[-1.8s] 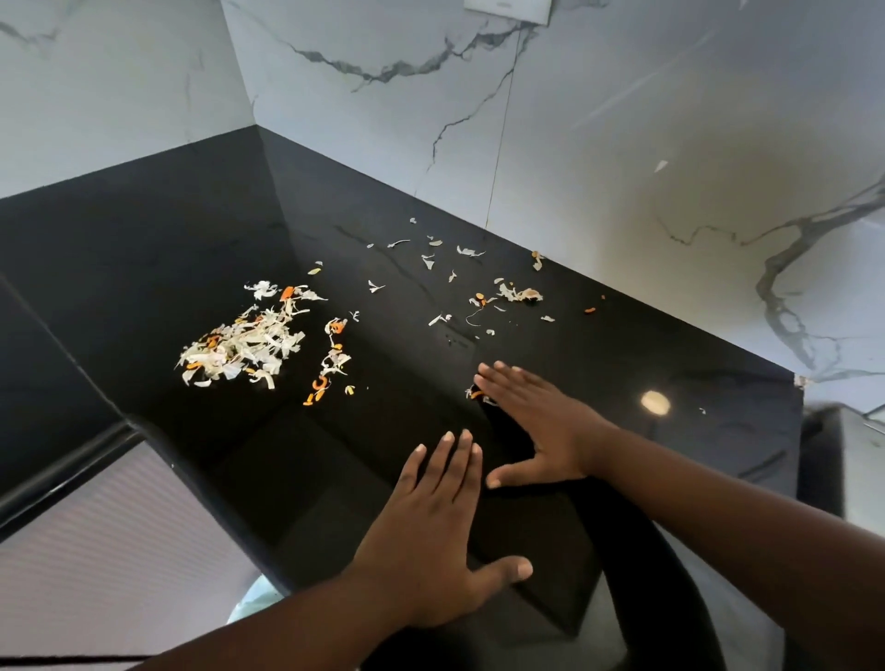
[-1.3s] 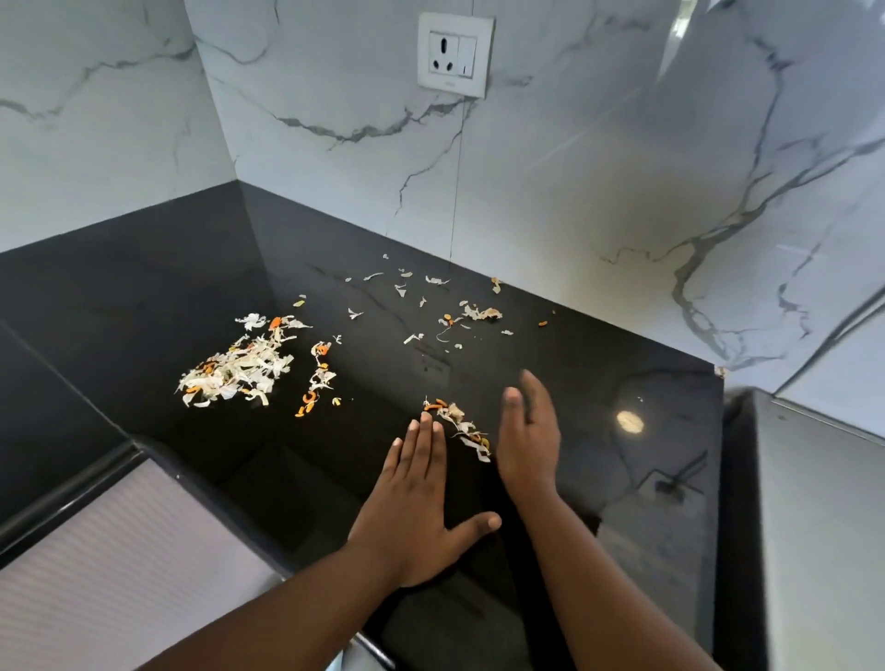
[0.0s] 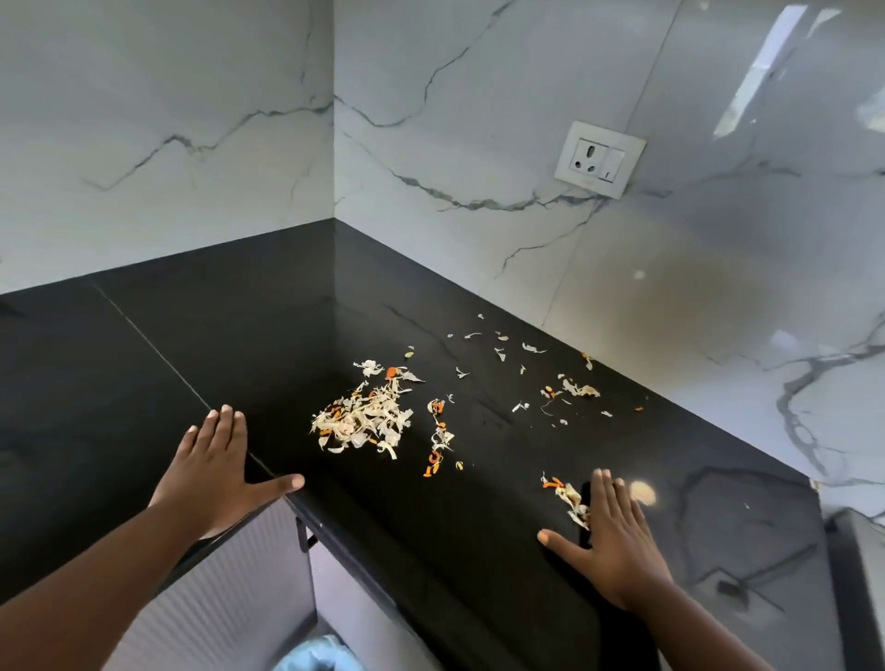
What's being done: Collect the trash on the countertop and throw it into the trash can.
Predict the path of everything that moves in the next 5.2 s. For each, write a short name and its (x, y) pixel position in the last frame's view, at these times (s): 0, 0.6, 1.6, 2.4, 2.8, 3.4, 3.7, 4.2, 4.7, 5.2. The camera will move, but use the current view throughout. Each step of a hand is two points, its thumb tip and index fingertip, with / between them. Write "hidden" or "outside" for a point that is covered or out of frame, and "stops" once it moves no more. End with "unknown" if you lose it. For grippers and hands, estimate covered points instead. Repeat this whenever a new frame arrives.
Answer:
pile of white and orange vegetable peels: (364, 416) (364, 416) (374, 414) (379, 405) (405, 413) (423, 413) (432, 422) (481, 463) (472, 468) (472, 468)
left hand: (298, 472)/(237, 405) (304, 470)/(245, 401) (301, 468)/(239, 401) (242, 444)/(239, 403) (246, 446)/(239, 404) (246, 447)/(239, 401) (246, 449)/(241, 403) (255, 445)/(235, 401) (259, 445)/(238, 403) (388, 427)/(352, 391)
right hand: (543, 526)/(602, 462) (453, 476)/(472, 388) (388, 454)/(460, 392) (261, 420)/(278, 390) (306, 394)/(331, 366) (350, 367)/(372, 344) (377, 379)/(406, 362) (429, 412)/(459, 396) (480, 404)/(471, 409) (538, 411)/(544, 418)

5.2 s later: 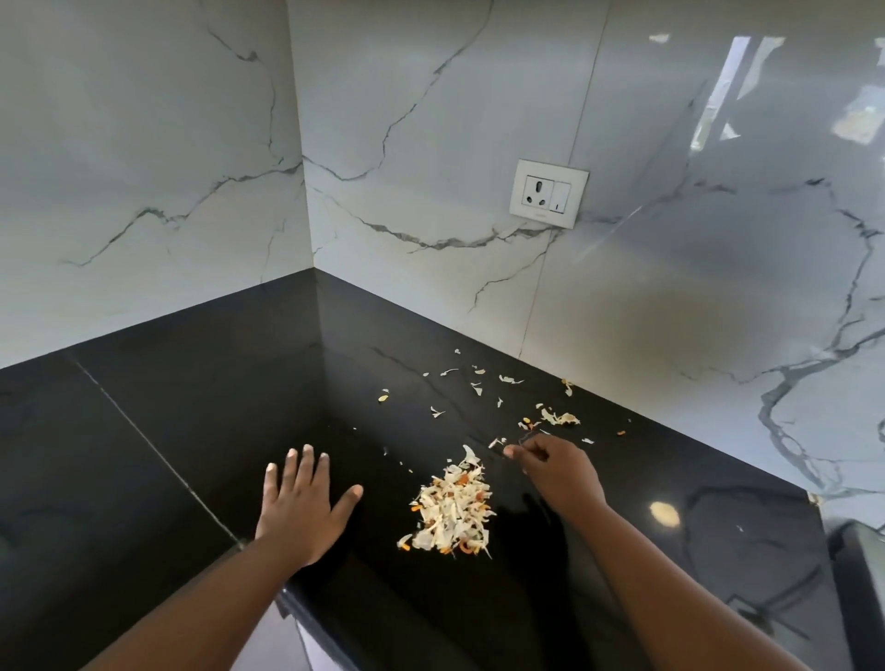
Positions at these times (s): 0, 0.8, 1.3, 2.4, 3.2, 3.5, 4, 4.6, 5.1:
left hand: (356, 479)/(321, 444) (348, 451)/(310, 424) (349, 450)/(310, 424) (351, 449)/(311, 424) (352, 447)/(312, 422) (352, 445)/(313, 420) (353, 445)/(313, 419) (354, 445)/(312, 418) (363, 439)/(314, 420)
right hand: (508, 449)/(515, 456) (552, 407)/(565, 375) (507, 424)/(503, 390) (509, 504)/(513, 440) (478, 388)/(507, 356) (473, 362)/(506, 350) (518, 342)/(506, 353) (442, 359)/(454, 338) (387, 424)/(361, 396)

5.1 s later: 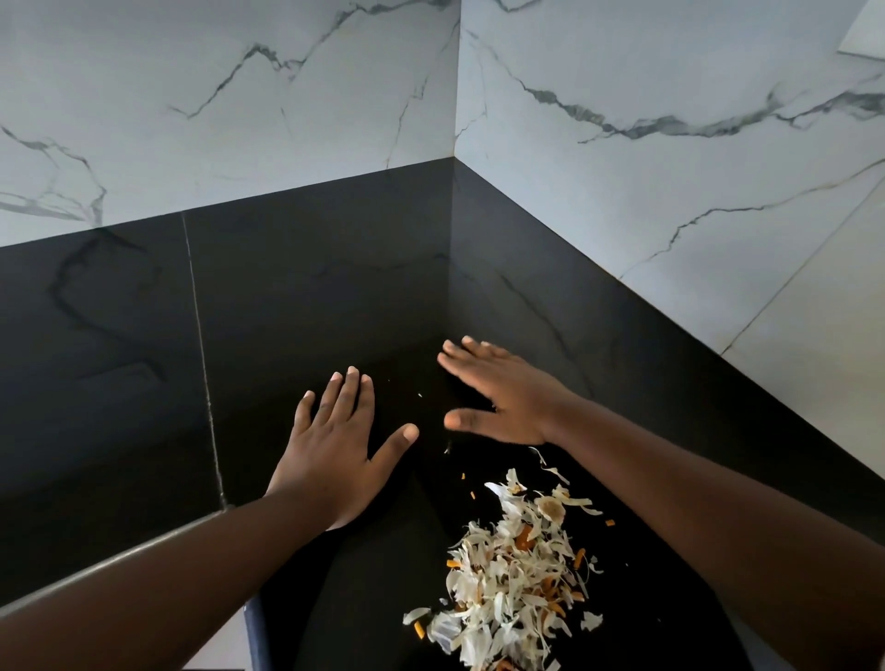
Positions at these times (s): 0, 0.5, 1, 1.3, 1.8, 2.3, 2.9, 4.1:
pile of white and orange vegetable peels: (513, 578) (513, 585) (510, 609) (512, 591) (501, 612) (469, 574) (493, 588) (482, 611)
left hand: (409, 429)/(367, 368) (408, 439)/(367, 371) (411, 439)/(369, 372) (416, 441)/(368, 374) (420, 441)/(369, 376) (421, 447)/(370, 375) (401, 634)/(466, 466) (390, 655)/(445, 461)
right hand: (450, 417)/(440, 351) (444, 450)/(413, 446) (445, 543)/(415, 520) (573, 500)/(556, 421) outside/(561, 528) (389, 638)/(511, 478) outside outside/(527, 518)

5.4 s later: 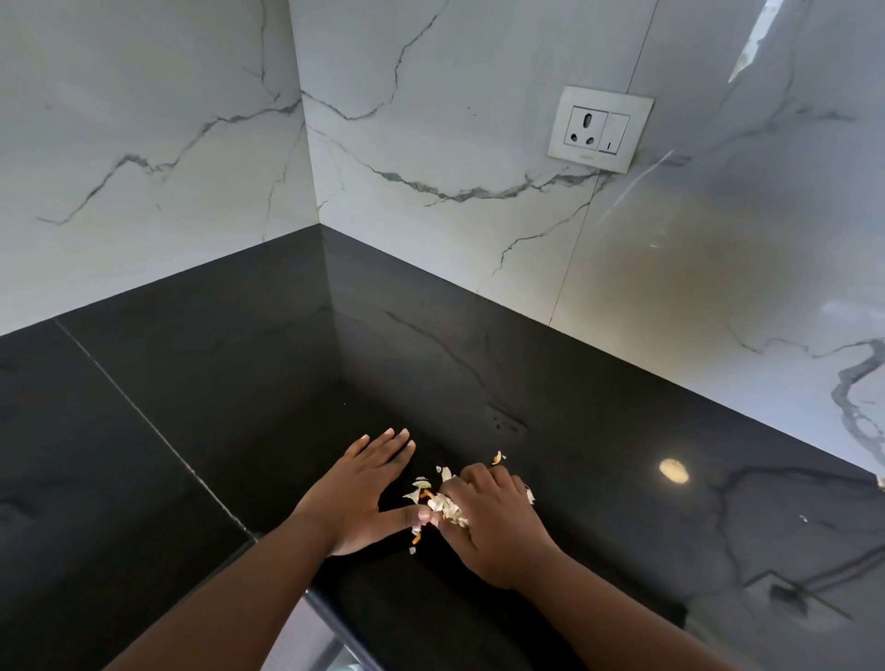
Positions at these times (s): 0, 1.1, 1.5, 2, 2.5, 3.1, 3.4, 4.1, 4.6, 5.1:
pile of white and orange vegetable peels: (451, 506) (489, 467) (408, 511) outside outside hidden hidden hidden hidden hidden
small bunch of vegetable peel bits: hidden (456, 508) (456, 508) (456, 508) (456, 508) (456, 508) (456, 508) (456, 508) (497, 519) (460, 520)
left hand: (429, 511)/(416, 436) (320, 484)/(361, 450) (203, 508)/(288, 512) outside outside outside (228, 624)/(282, 660) (368, 581)/(354, 463) (507, 575)/(461, 472) (423, 469)/(404, 430)
right hand: (436, 515)/(440, 488) (468, 451)/(467, 480) (400, 463)/(389, 493) outside outside outside outside (461, 620)/(585, 530) (485, 572)/(563, 460) (432, 558)/(449, 429)

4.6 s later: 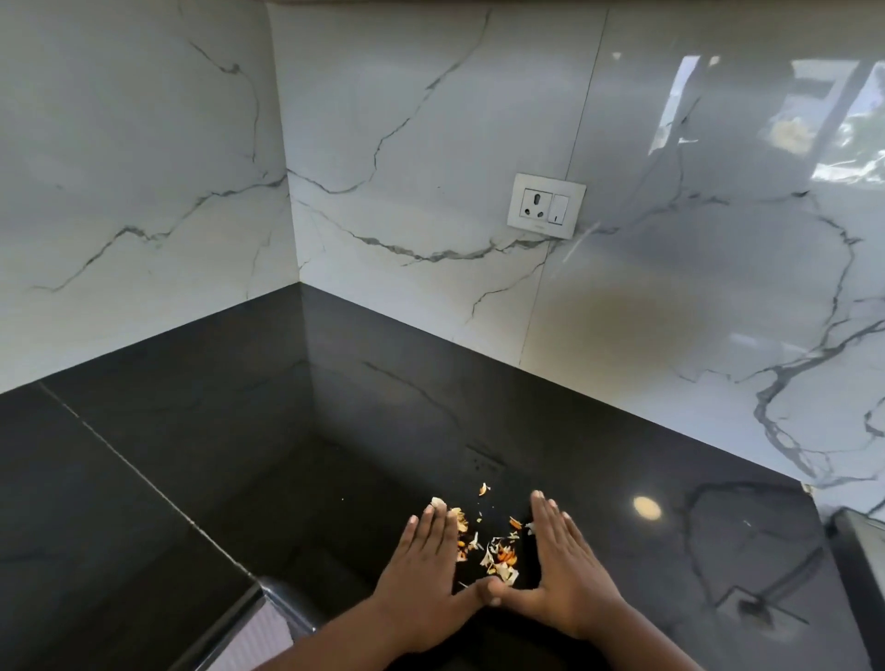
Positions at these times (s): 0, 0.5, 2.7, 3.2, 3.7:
small bunch of vegetable peel bits: (487, 545) (452, 550) hidden outside outside
left hand: (502, 584)/(452, 501) (423, 495)/(397, 467) unknown
right hand: (482, 588)/(541, 483) (433, 582)/(439, 463) unknown

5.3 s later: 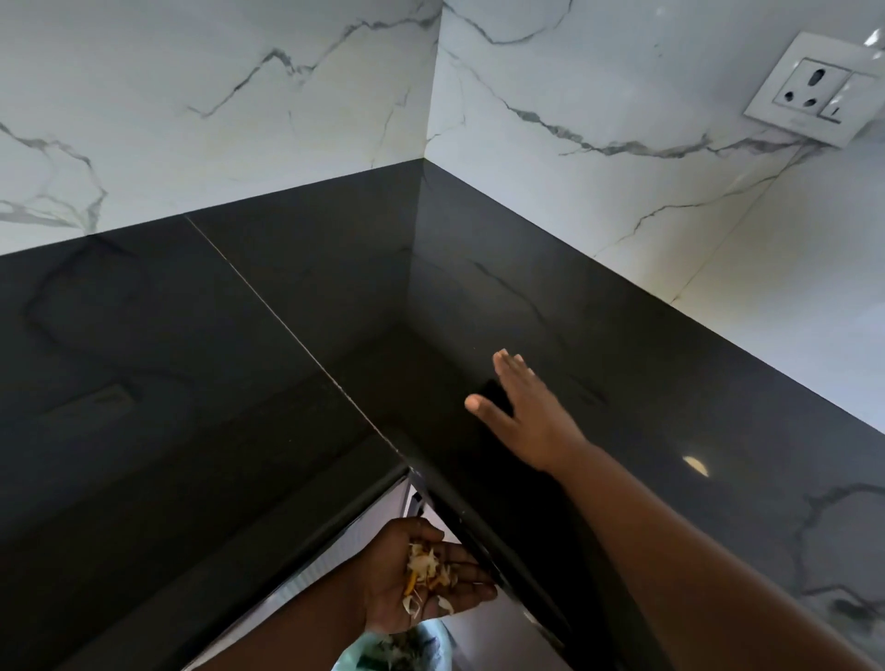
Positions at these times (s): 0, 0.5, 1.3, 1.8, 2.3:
small bunch of vegetable peel bits: (426, 573) (411, 591) outside hidden hidden
left hand: (449, 546)/(485, 570) (432, 561)/(472, 585) (356, 662)/outside (372, 610)/(386, 629) (372, 618)/(365, 605)
right hand: (467, 398)/(498, 349) (410, 493)/(426, 400) (394, 647)/(393, 646) (429, 626)/(415, 645) (439, 618)/(413, 610)

